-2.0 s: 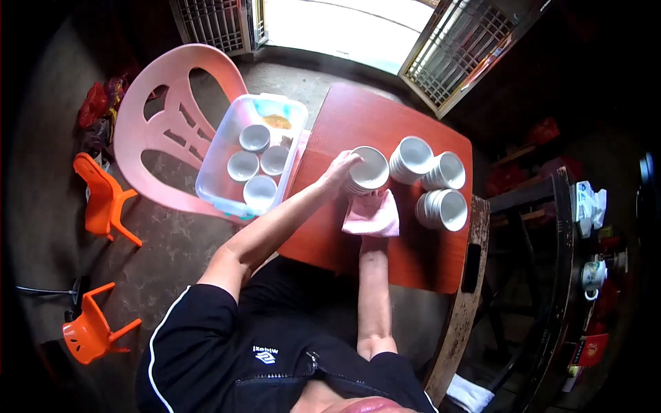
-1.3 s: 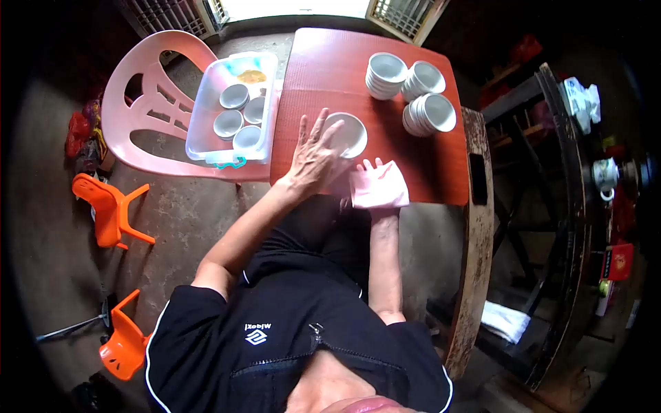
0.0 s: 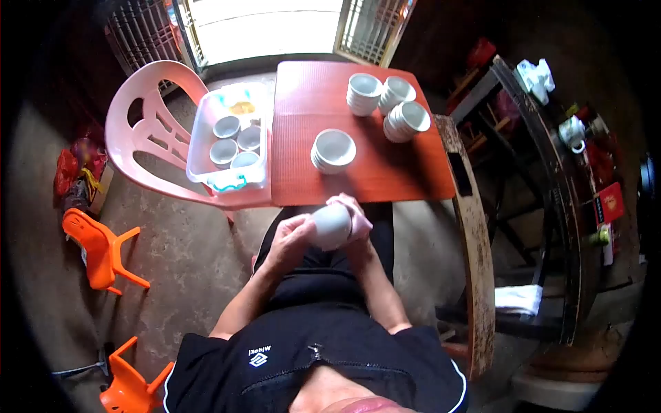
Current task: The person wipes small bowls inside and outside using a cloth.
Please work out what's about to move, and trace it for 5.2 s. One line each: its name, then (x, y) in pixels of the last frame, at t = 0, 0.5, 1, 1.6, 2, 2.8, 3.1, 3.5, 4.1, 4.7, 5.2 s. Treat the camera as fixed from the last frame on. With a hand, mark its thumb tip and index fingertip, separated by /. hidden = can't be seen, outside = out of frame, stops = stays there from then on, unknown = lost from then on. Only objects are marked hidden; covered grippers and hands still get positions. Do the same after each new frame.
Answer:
pink cloth: (357, 220) (351, 215) (327, 215) (341, 217) (350, 219) (330, 209) (329, 218) (347, 212) (337, 215) (316, 223) (341, 211)
small white bowl: (330, 226) (328, 226) (306, 209) (319, 221) (326, 222) (313, 220) (310, 221) (328, 227) (321, 231) (298, 226) (319, 222)
left hand: (312, 223)/(322, 229) (311, 214)/(325, 215) (283, 195)/(307, 193) (303, 207)/(317, 207) (315, 220)/(324, 216) (285, 210)/(307, 202) (294, 223)/(310, 211) (323, 254)/(330, 238) (315, 242)/(326, 227) (282, 224)/(303, 212) (316, 244)/(320, 229)
right hand: (332, 209)/(335, 203) (333, 210)/(333, 197) (324, 217)/(321, 202) (344, 196)/(324, 197) (324, 210)/(330, 191) (339, 202)/(323, 191) (322, 217)/(317, 207) (337, 206)/(328, 195) (332, 202)/(325, 188) (311, 230)/(307, 215) (332, 208)/(324, 198)

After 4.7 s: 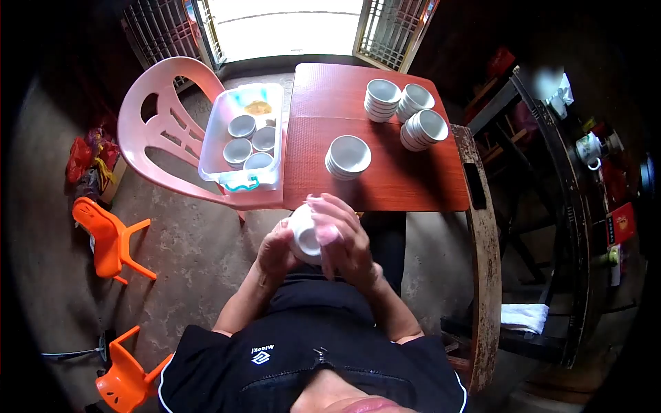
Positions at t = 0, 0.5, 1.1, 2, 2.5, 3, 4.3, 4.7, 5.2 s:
pink cloth: (325, 233) (352, 221) (344, 217) (331, 231) (339, 224) (320, 228) (349, 221) (353, 227) (329, 241)
small white bowl: (307, 234) (329, 231) (329, 240) (308, 226) (324, 243) (309, 234) (330, 233) (329, 231) (312, 224)
left hand: (291, 231)/(313, 219) (324, 254)/(330, 238) (332, 269)/(335, 253) (290, 242)/(316, 215) (324, 268)/(332, 243) (302, 239)/(319, 214) (333, 262)/(335, 249) (330, 257)/(334, 235) (293, 231)/(312, 213)
right hand: (320, 240)/(316, 225) (343, 217)/(336, 207) (342, 201)/(332, 206) (326, 237)/(320, 220) (345, 214)/(325, 213) (321, 232)/(309, 217) (335, 209)/(323, 207) (349, 210)/(335, 207) (330, 244)/(330, 225)

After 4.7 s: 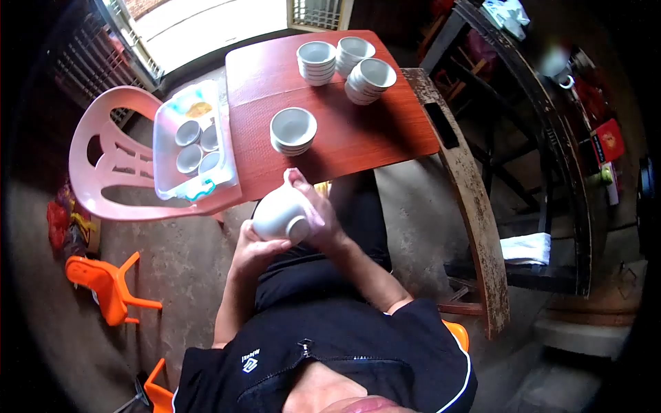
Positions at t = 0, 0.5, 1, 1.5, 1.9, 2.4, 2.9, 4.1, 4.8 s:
pink cloth: (307, 204) (281, 227) (297, 201) (285, 201) (261, 225) (255, 233) (248, 232) (277, 212) (285, 197)
small white bowl: (282, 216) (262, 213) (273, 213) (257, 215) (263, 229) (272, 246) (282, 252) (251, 214) (273, 220)
left hand: (290, 243)/(290, 218) (246, 227)/(264, 201) (287, 240)/(287, 218) (264, 237)/(267, 208) (294, 252)/(290, 227) (263, 240)/(274, 214) (274, 250)/(282, 221) (245, 228)/(260, 202) (283, 243)/(286, 229)
right hand: (297, 187)/(282, 188) (283, 230)/(278, 211) (282, 200)/(281, 181) (273, 206)/(269, 180) (270, 228)/(258, 222) (260, 241)/(248, 225) (250, 223)/(242, 224) (281, 212)/(266, 200) (280, 197)/(265, 193)

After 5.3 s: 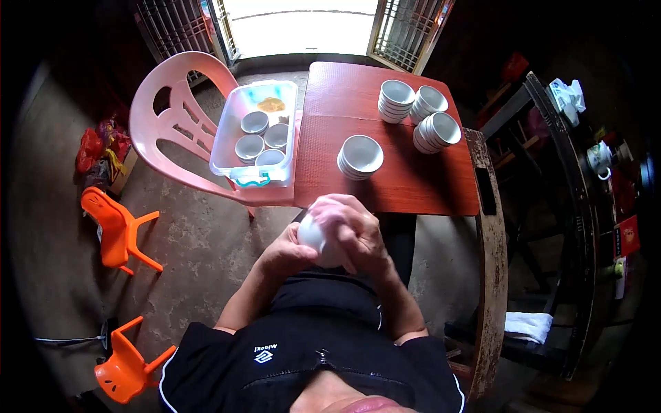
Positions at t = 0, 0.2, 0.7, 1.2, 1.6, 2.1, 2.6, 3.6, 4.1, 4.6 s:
pink cloth: (332, 222) (318, 234) (330, 212) (313, 248) (344, 231) (339, 222) (343, 229) (340, 224) (357, 219) (357, 218)
small white bowl: (319, 240) (333, 260) (329, 234) (339, 268) (329, 240) (329, 239) (321, 226) (319, 216) (333, 224) (330, 227)
left hand: (312, 254)/(331, 227) (324, 264)/(339, 234) (319, 240)/(334, 228) (316, 249)/(337, 228) (333, 259)/(340, 238) (323, 241)/(337, 218) (305, 236)/(326, 215) (302, 224)/(324, 208) (334, 247)/(338, 231) (329, 243)/(338, 223)
right hand: (334, 227)/(323, 217) (327, 235)/(312, 229) (338, 213)/(323, 206) (323, 238)/(311, 235) (343, 215)/(331, 204) (342, 210)/(332, 197) (334, 227)/(333, 207) (332, 227)/(331, 207) (341, 218)/(353, 191) (342, 211)/(339, 195)

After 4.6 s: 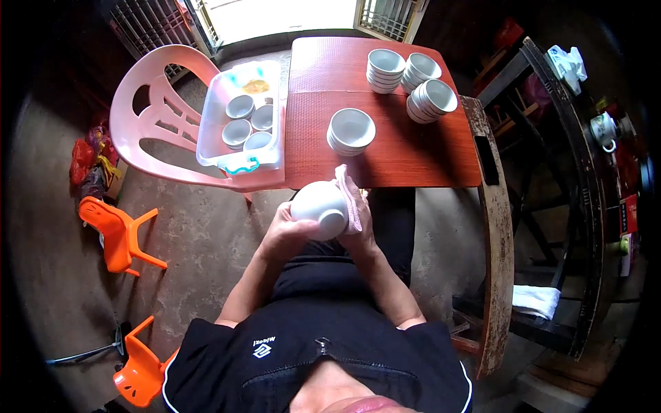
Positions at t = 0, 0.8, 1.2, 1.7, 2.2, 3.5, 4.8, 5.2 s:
pink cloth: (349, 198) (307, 211) (342, 191) (328, 200) (355, 201) (303, 204) (347, 200) (313, 212)
small white bowl: (320, 210) (319, 238) (320, 206) (305, 202) (330, 214) (318, 229) (322, 215) (302, 209)
left hand: (320, 228)/(329, 204) (309, 239)/(325, 205) (324, 229)/(329, 211) (291, 210)/(314, 188) (333, 242)/(335, 228) (324, 231)/(331, 207) (323, 235)/(331, 214) (286, 207)/(310, 186)
right hand: (332, 192)/(328, 174) (310, 212)/(302, 204) (337, 181)/(326, 169) (323, 205)/(319, 186) (351, 179)/(335, 175) (317, 199)/(303, 194) (337, 188)/(325, 173) (315, 217)/(305, 204)

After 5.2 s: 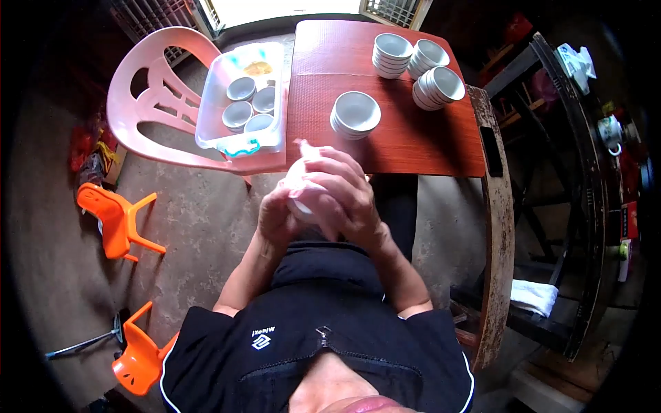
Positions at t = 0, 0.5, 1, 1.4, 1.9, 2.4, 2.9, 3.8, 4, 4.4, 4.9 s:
pink cloth: (315, 196) (336, 189) (324, 179) (307, 195) (307, 231) (353, 189) (349, 198) (340, 195) (333, 210) (300, 212) (291, 226)
small white bowl: (304, 193) (318, 202) (323, 204) (307, 215) (285, 232) (326, 215) (316, 218) (286, 184) (307, 197) (284, 201) (293, 206)
left hand: (287, 191)/(313, 169) (325, 224)/(330, 200) (333, 232)/(337, 209) (298, 222)/(324, 185) (272, 247)/(318, 194) (326, 244)/(336, 221) (309, 230)/(328, 208) (247, 184)/(271, 156) (279, 183)/(292, 159) (267, 168)/(289, 174) (280, 173)/(298, 179)
right hand: (318, 202)/(307, 188) (334, 174)/(320, 169) (320, 167)/(312, 166) (309, 186)/(297, 183) (300, 237)/(284, 216) (332, 192)/(326, 165) (338, 184)/(322, 159) (368, 173)/(338, 160) (344, 184)/(322, 173) (282, 245)/(285, 227) (283, 269)/(278, 228)

